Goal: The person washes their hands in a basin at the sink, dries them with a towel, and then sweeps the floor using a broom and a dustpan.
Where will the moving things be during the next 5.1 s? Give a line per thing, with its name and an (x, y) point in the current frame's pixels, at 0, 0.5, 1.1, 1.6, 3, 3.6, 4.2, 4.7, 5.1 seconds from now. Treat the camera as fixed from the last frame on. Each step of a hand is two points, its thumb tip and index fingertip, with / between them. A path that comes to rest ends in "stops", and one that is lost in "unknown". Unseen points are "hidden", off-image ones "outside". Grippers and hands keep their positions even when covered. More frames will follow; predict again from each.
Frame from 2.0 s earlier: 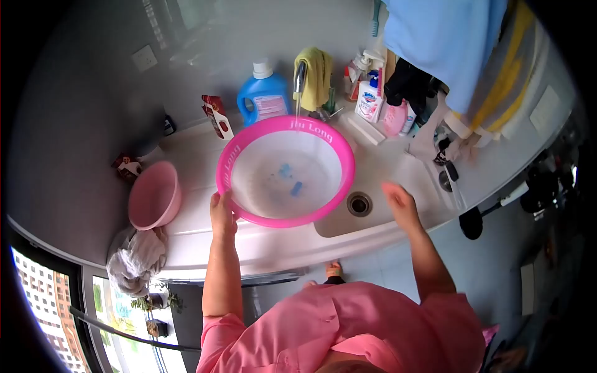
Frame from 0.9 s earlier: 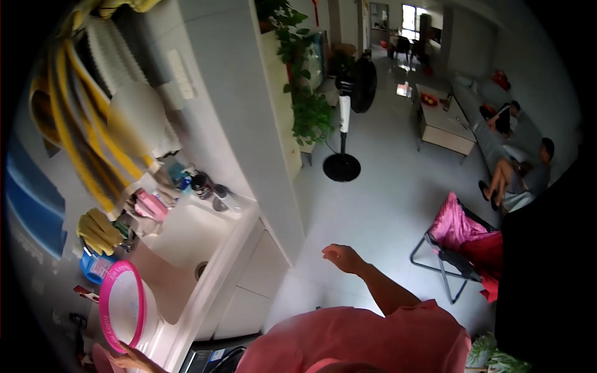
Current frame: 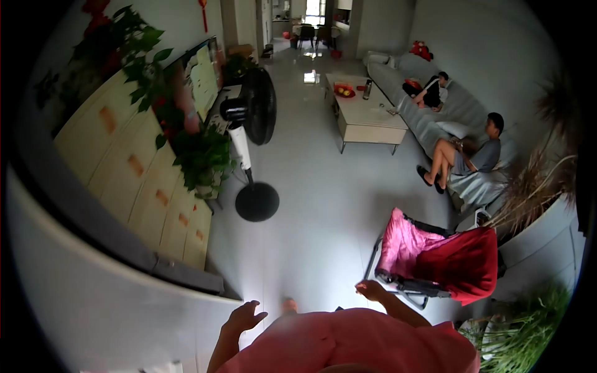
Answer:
left hand: (266, 314)/(256, 303) (315, 171)/(309, 171) (288, 142)/(286, 146) (291, 97)/(290, 98) (289, 60)/(289, 62) (286, 54)/(285, 55) (289, 52)/(289, 54) (304, 54)/(305, 56) (321, 64)/(321, 65)
right hand: (356, 290)/(357, 289) (391, 244)/(392, 246) (358, 133)/(360, 135) (355, 114)/(356, 114) (322, 60)/(323, 61) (320, 58)/(321, 59) (312, 51)/(312, 51) (292, 50)/(293, 51) (288, 55)/(288, 56)

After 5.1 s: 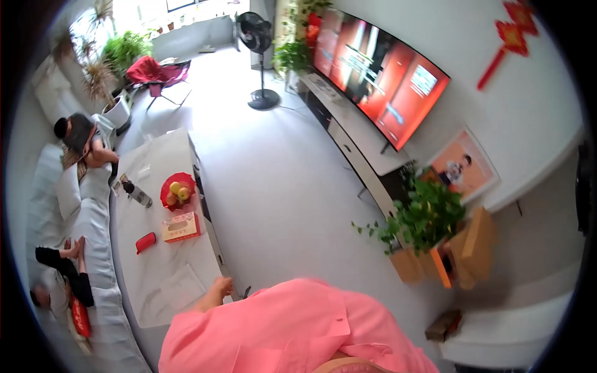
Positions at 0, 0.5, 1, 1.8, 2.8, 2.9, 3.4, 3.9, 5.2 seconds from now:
left hand: (233, 280)/(234, 283) (226, 212)/(226, 216) (200, 186)/(202, 189) (188, 87)/(187, 91) (188, 56)/(187, 59) (190, 56)/(189, 59) (202, 40)/(197, 44) (199, 37)/(195, 41) (225, 10)/(225, 11)
right hand: (364, 299)/(362, 301) (352, 211)/(352, 213) (254, 96)/(251, 97) (243, 62)/(242, 64) (228, 58)/(227, 60) (226, 53)/(226, 55) (219, 42)/(221, 46) (218, 37)/(219, 39) outside

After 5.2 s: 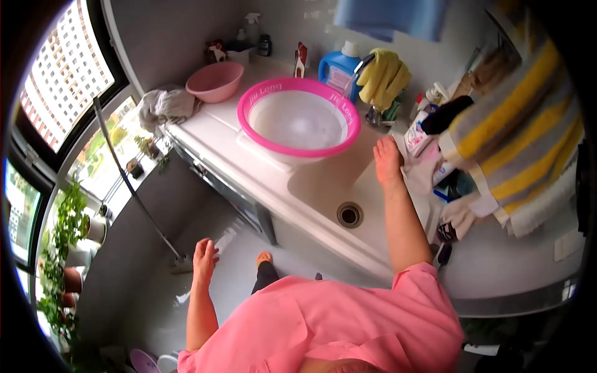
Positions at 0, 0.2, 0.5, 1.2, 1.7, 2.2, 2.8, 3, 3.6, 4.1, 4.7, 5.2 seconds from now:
white basin with bright pink rim: (298, 121) (298, 121) (299, 121) (298, 124) (300, 126) (281, 124) stops
left hand: (211, 243)/(210, 239) (208, 166)/(212, 162) (246, 112)/(235, 112) (252, 119)/(250, 115) (247, 120)/(248, 113) (228, 123)/(230, 115) (226, 128)/(228, 110) (227, 128)/(229, 111) stops
right hand: (388, 137)/(386, 135) (390, 116)/(386, 127) (394, 114)/(390, 124) (399, 107)/(392, 115) (337, 109)/(340, 104) (274, 133)/(280, 132) (278, 140)/(287, 135) (275, 153)/(269, 142) (279, 150)/(278, 149) (281, 143)/(271, 137) (277, 153)/(272, 149) (278, 138)/(274, 136)

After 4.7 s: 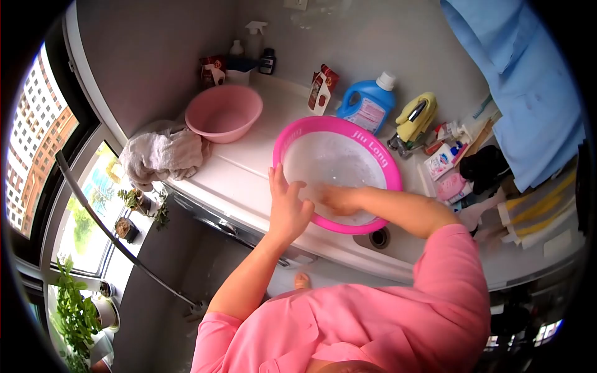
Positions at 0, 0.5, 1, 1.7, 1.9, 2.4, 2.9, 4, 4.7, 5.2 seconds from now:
white basin with bright pink rim: (336, 174) (337, 174) (338, 174) (337, 173) (338, 174) (339, 175) (329, 173) (311, 159) stops
chrome faucet: (416, 112) (416, 112) (416, 112) (416, 112) (416, 112) (416, 112) (416, 112) (408, 110) (418, 118) (424, 123)
right hand: (333, 205)/(323, 199) (337, 191)/(327, 187) (327, 195)/(318, 186) (342, 191)/(331, 178) (323, 203)/(316, 197) (347, 186)/(345, 181) (403, 161)/(392, 160) (414, 153)/(419, 145) (412, 151)/(415, 150) (389, 184)/(388, 187)

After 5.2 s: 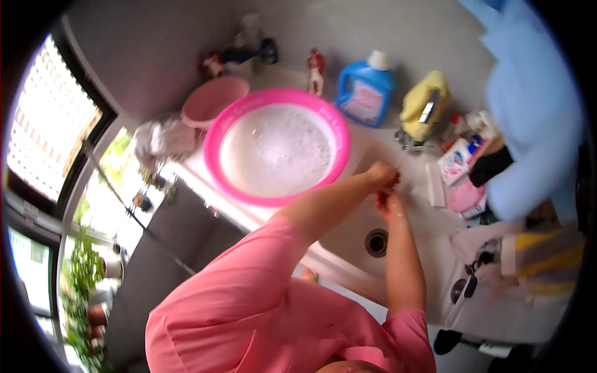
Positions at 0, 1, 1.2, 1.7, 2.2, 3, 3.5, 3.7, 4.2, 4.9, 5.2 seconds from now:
yellow and gray striped towel: (546, 256) (546, 256) (546, 256) (546, 256) (546, 256) (546, 256) (576, 206) hidden hidden hidden hidden
chrome faucet: (428, 108) (428, 108) (425, 108) hidden hidden (434, 119) (434, 119) (434, 119) hidden hidden hidden
left hand: (394, 185)/(395, 183) (408, 161)/(413, 160) (407, 156)/(410, 153) (427, 150)/(423, 158) (423, 220)/(419, 200) (349, 285)/(361, 254) outside/(506, 359) unknown
right hand: (382, 183)/(382, 187) (405, 160)/(403, 156) (414, 152)/(420, 145) (426, 157)/(417, 149) (420, 205)/(415, 199) (473, 298)/(477, 288) unknown

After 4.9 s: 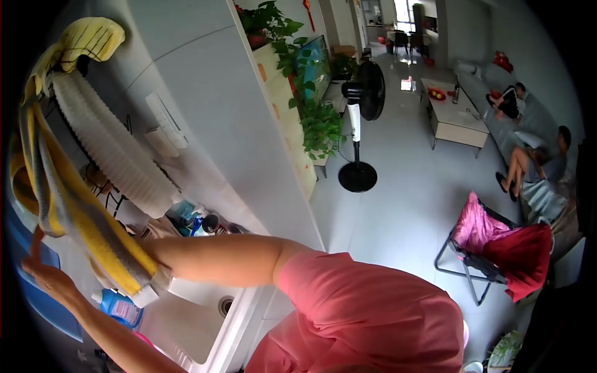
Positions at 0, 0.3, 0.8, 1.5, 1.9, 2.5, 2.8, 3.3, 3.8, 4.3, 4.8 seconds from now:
yellow and gray striped towel: (79, 210) (71, 209) (85, 216) (117, 220) (117, 220) hidden hidden hidden hidden hidden hidden
left hand: (60, 230)/(62, 219) (77, 219)/(80, 207) (92, 230)/(91, 217) (160, 284)/(149, 271) (302, 225)/(301, 214) (349, 231)/(335, 231) (388, 159)/(379, 160) (402, 125)/(396, 128) (392, 102)/(390, 105) (396, 76)/(392, 79) (385, 74)/(385, 75)
right hand: (83, 223)/(73, 220) (74, 236)/(67, 227) (69, 218)/(65, 202) (303, 273)/(298, 266) (429, 315)/(432, 319) (453, 221)/(453, 224) (460, 192)/(461, 194) (463, 142)/(464, 143) (435, 103)/(436, 104) (432, 88)/(433, 90) (416, 66)/(416, 67)

